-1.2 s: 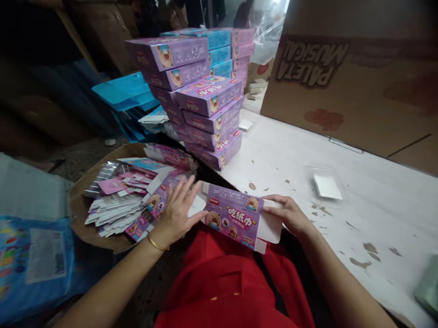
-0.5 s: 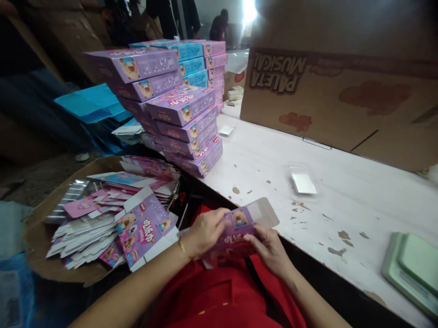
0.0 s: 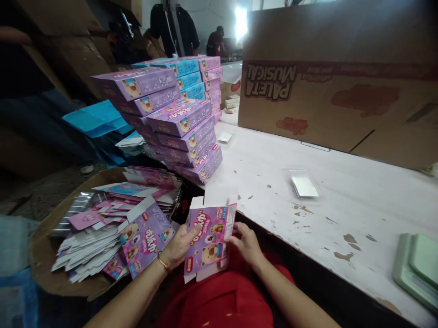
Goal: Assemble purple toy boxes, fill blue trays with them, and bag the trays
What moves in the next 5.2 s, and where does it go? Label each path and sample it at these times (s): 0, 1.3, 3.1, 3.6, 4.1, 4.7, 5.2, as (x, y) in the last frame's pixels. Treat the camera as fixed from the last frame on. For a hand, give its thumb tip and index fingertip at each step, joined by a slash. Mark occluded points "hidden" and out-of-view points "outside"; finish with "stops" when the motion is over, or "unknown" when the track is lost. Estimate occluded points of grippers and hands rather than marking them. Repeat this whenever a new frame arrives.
purple toy box: (209, 239) (218, 249) hidden (231, 241) (224, 247) (214, 228) (224, 252)
left hand: (202, 224)/(208, 221) (215, 226)/(221, 222) unknown
right hand: (228, 235)/(229, 224) (232, 224)/(223, 219) outside (379, 272)/(374, 270) (237, 223)/(238, 210) (241, 234)/(238, 228) (247, 244)/(239, 252)

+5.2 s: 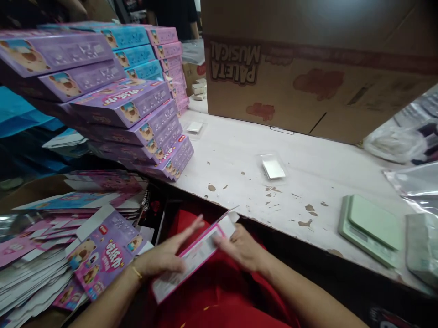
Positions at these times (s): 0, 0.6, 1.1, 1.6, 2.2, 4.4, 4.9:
purple toy box: (195, 255) (188, 227) (191, 231) (197, 252) (188, 256) (190, 241) (187, 242)
clear packet with white sheets: (273, 168) (268, 173) (230, 227) hidden hidden hidden hidden
left hand: (182, 267)/(202, 225) (192, 254)/(179, 209) (190, 262)/(188, 211) (189, 288)/(209, 238) (182, 240)/(193, 227) (189, 252)/(192, 235) (187, 252)/(191, 236)
right hand: (217, 241)/(210, 250) (282, 177)/(280, 180) (248, 203)/(246, 213) (225, 256)/(204, 234) (205, 228)/(200, 227) unknown

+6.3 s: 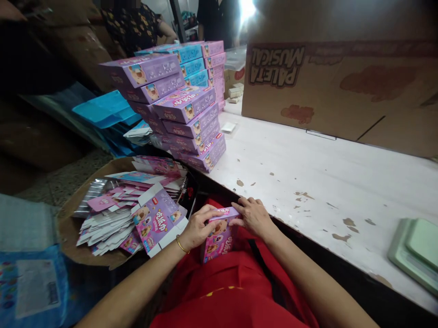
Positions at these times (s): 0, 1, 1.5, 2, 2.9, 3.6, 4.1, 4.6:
purple toy box: (219, 234) (180, 93) stops
purple toy box: (159, 220) (159, 224) (186, 232) (217, 194) (222, 212) (219, 218) (207, 222) (211, 229)
left hand: (217, 221)/(223, 214) (147, 223)/(140, 222) (171, 224)/(178, 224) (168, 212)/(145, 197) (209, 209)/(209, 198) (209, 232)/(215, 213) (199, 215)/(202, 211) (208, 204)/(212, 194)
right hand: (231, 220)/(231, 205) (204, 142)/(206, 138) (204, 220)/(206, 218) (231, 204)/(225, 201) (237, 207)/(246, 193) (222, 234)/(220, 219) (220, 184)/(224, 194) (218, 201)/(215, 204)

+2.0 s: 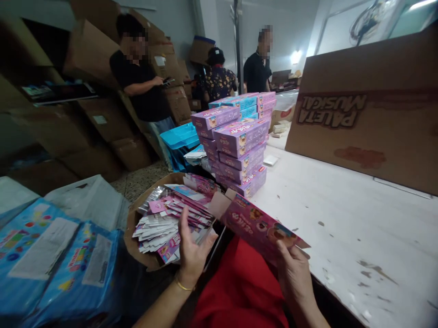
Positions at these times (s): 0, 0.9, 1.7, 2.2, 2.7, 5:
purple toy box: (259, 228) (263, 251) (259, 256) (243, 256) (247, 266) (277, 277)
left hand: (215, 231)/(200, 212) (251, 242)/(251, 230) (246, 268)/(255, 249) (237, 245)/(238, 240) (248, 236)/(252, 226) (273, 255)/(279, 249)
right hand: (275, 245)/(267, 240) (281, 251)/(292, 238) (262, 277)/(262, 258) (263, 218)/(265, 230) (259, 236)/(254, 238) unknown

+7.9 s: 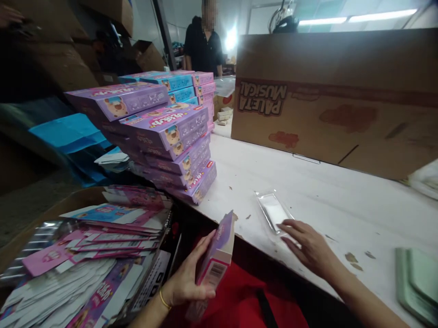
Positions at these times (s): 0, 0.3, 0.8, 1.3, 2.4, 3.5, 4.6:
purple toy box: (216, 260) (221, 273) (209, 253) (227, 277) (219, 298) (225, 294) hidden
clear packet with white sheets: (274, 212) (291, 215) (281, 238) (277, 284) hidden hidden hidden
left hand: (214, 294)/(214, 234) (219, 317)/(216, 248) (209, 282)/(203, 234) (209, 320)/(220, 250) (213, 269)/(218, 246) (217, 277)/(227, 266) unknown
right hand: (286, 239)/(276, 229) (275, 230)/(268, 225) (299, 233)/(296, 239) (266, 248)/(264, 256) (225, 260)/(220, 256) (314, 295)/(311, 269) outside

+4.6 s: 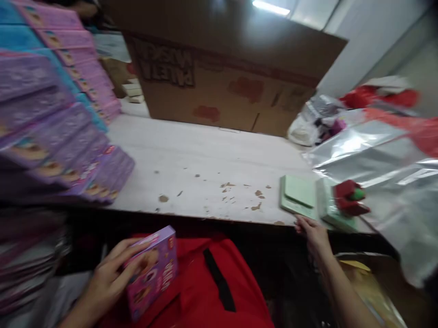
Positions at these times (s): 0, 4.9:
right hand: (299, 216)/(297, 220) (214, 234)/(200, 219)

